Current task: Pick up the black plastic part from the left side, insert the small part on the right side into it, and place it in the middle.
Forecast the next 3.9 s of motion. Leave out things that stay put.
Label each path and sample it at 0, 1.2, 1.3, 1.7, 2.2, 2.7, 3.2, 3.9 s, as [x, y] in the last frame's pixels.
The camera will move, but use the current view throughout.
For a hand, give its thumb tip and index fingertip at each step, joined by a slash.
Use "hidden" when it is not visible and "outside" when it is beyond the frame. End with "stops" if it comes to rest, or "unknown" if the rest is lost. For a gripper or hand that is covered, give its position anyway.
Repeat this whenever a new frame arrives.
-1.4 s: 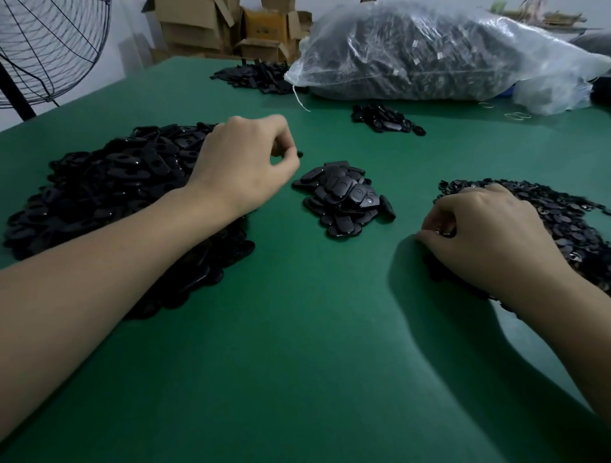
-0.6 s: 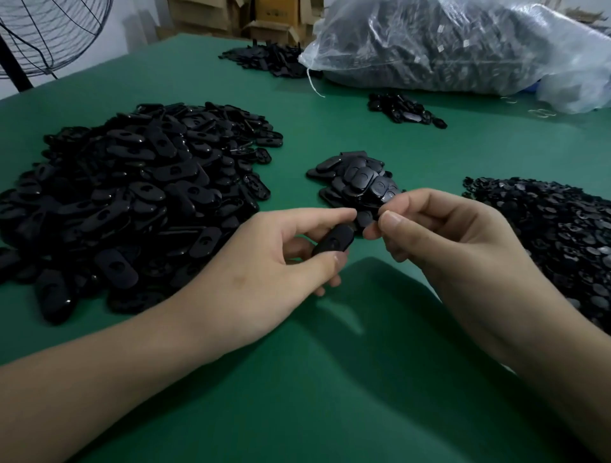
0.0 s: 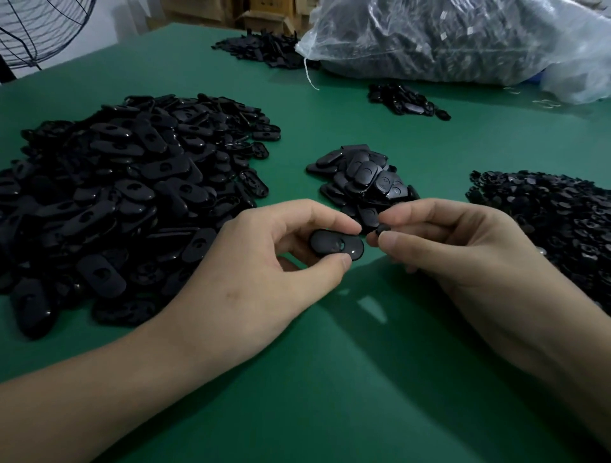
black oval plastic shell: [336, 244] [347, 248] [347, 248] [345, 236] [356, 240] [357, 246] [362, 247] [364, 229]
small black plastic insert: [382, 230] [376, 246] [377, 244] [374, 237] [369, 242] hidden hidden hidden
left hand: [350, 262]/[366, 234] [369, 264]/[384, 244] [368, 265]/[384, 245] [345, 262]/[372, 188] [363, 273]/[368, 196] [364, 275]/[379, 212] [357, 267]/[382, 223] [361, 252]/[372, 231]
right hand: [395, 250]/[379, 222] [390, 247]/[385, 201] [393, 246]/[385, 199] [390, 239]/[391, 199] [375, 242]/[390, 209] [363, 252]/[384, 218] [366, 261]/[386, 233] [371, 265]/[359, 238]

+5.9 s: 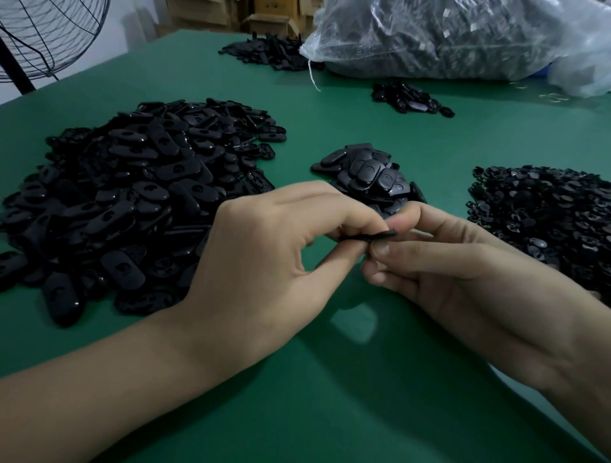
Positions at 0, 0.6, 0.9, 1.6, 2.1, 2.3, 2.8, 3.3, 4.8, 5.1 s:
black oval plastic shell: [370, 236] [359, 223] [373, 234] [368, 165] [394, 185] stops
black oval plastic shell: hidden hidden hidden hidden hidden [286, 145] [292, 150] [383, 169] [345, 213] [348, 211]
left hand: [362, 234]/[373, 228] [358, 235]/[372, 220] [379, 270]/[391, 201] [393, 176]/[382, 147] [265, 146]/[267, 144] [273, 142]/[285, 136] [288, 145]/[289, 136] [364, 178]/[377, 171] [348, 239]/[359, 233] [351, 232]/[360, 244]
right hand: [376, 282]/[392, 238] [368, 233]/[373, 233] [381, 218]/[386, 240] [427, 194]/[428, 188] [491, 192]/[475, 184] [480, 207]/[474, 200] [478, 208]/[476, 204] [479, 208]/[473, 212] [390, 237]/[391, 234] [368, 242]/[378, 239]

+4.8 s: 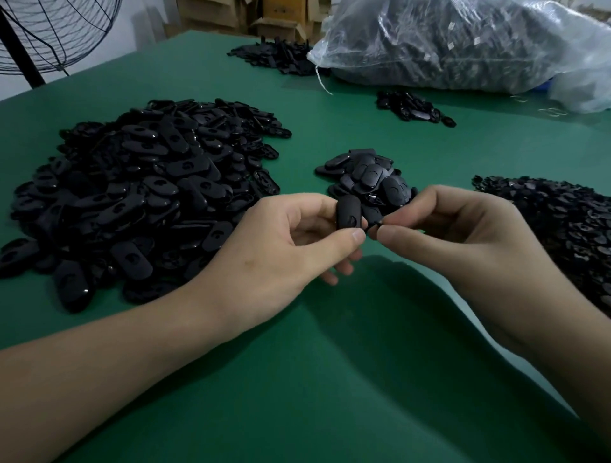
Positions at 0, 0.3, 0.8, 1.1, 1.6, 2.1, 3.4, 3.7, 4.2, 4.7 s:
black oval plastic shell: [348, 214] [351, 212] [345, 216] [347, 218] [360, 210] [365, 216] [367, 218] stops
small black plastic insert: [373, 231] [371, 231] [364, 236] [366, 238] [379, 228] [393, 217] hidden hidden hidden hidden
left hand: [350, 238]/[360, 234] [353, 233]/[362, 244] [354, 236]/[358, 255] [354, 236]/[360, 250] [351, 231]/[364, 216] [366, 242]/[368, 197] [358, 247]/[357, 231] [358, 249]/[360, 236] [362, 243]/[362, 234] [358, 243]/[362, 235]
right hand: [391, 238]/[392, 236] [370, 242]/[379, 240] [363, 247]/[372, 223] [369, 244]/[368, 243] [399, 220]/[394, 226] [409, 233]/[399, 210] [388, 234]/[380, 226] [374, 238]/[374, 227] [377, 228]/[379, 228] [380, 233]/[377, 233]

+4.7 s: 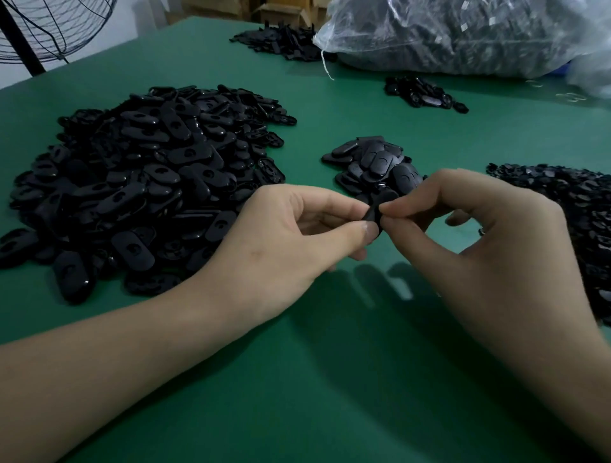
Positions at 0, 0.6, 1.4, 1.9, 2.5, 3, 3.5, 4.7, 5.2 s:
black oval plastic shell: [378, 210] [366, 197] [384, 204] [385, 213] [384, 205] [386, 206] [402, 197] hidden [409, 178]
black oval plastic shell: hidden hidden hidden hidden hidden hidden hidden [304, 139] [374, 189]
left hand: [368, 233]/[372, 225] [360, 206]/[361, 211] [363, 211]/[379, 204] unknown
right hand: [392, 222]/[389, 222] [386, 213]/[373, 201] [390, 231]/[389, 217] [400, 239]/[387, 213] [388, 229]/[396, 219] [398, 201]/[396, 224] [411, 190]/[411, 215] [401, 204]/[402, 196] [472, 210]/[467, 213]

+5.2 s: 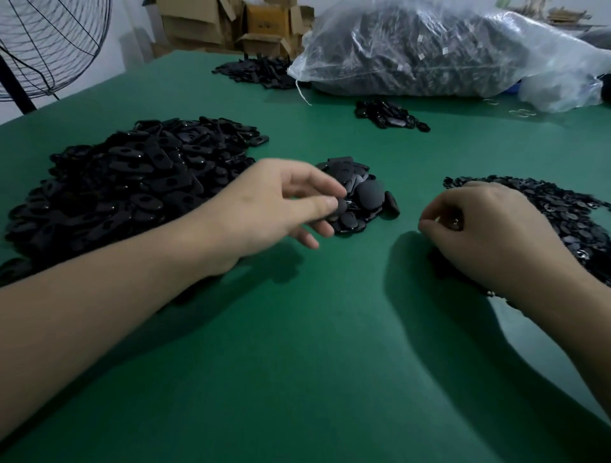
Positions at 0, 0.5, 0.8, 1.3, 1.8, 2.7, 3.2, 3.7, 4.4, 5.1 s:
black oval plastic shell: [336, 206] [333, 247] [333, 246] [328, 231] [327, 234] [320, 228] [325, 231] [329, 209] [331, 213] [337, 217]
small black plastic insert: hidden hidden [427, 250] [369, 218] [345, 233] [340, 229] [341, 230] hidden hidden hidden
left hand: [326, 205]/[338, 199] [326, 262]/[342, 232] [329, 262]/[342, 234] [324, 246]/[339, 219] [332, 239]/[340, 236] [334, 238]/[341, 231] [335, 239]/[343, 224] [340, 239]/[343, 207] [342, 238]/[346, 228] [340, 232]/[345, 237]
right hand: [425, 220]/[423, 223] [425, 255]/[429, 251] [426, 253]/[428, 253] [375, 231]/[381, 226] [343, 248]/[351, 228] [342, 237]/[343, 239] [348, 232]/[339, 242] [358, 221]/[354, 224] [349, 222]/[351, 227] [351, 233]/[357, 243]

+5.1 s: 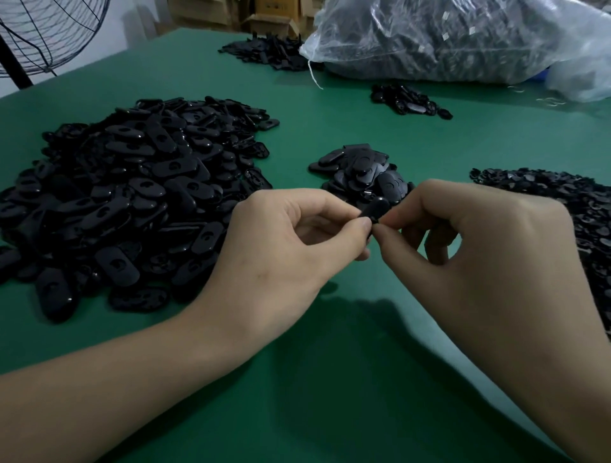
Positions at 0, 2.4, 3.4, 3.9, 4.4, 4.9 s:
black oval plastic shell: [374, 211] [373, 220] [370, 160] stops
black oval plastic shell: hidden hidden hidden hidden [285, 135] [354, 176]
left hand: [365, 227]/[371, 233] [361, 209]/[358, 216] [388, 155]/[366, 145] [280, 138]/[273, 137] [278, 131]/[276, 132] [358, 186]/[363, 176]
right hand: [379, 229]/[387, 240] [383, 253]/[386, 223] [414, 192]/[408, 199] [410, 195]/[407, 200] [458, 197]/[447, 189] [462, 210]/[478, 203]

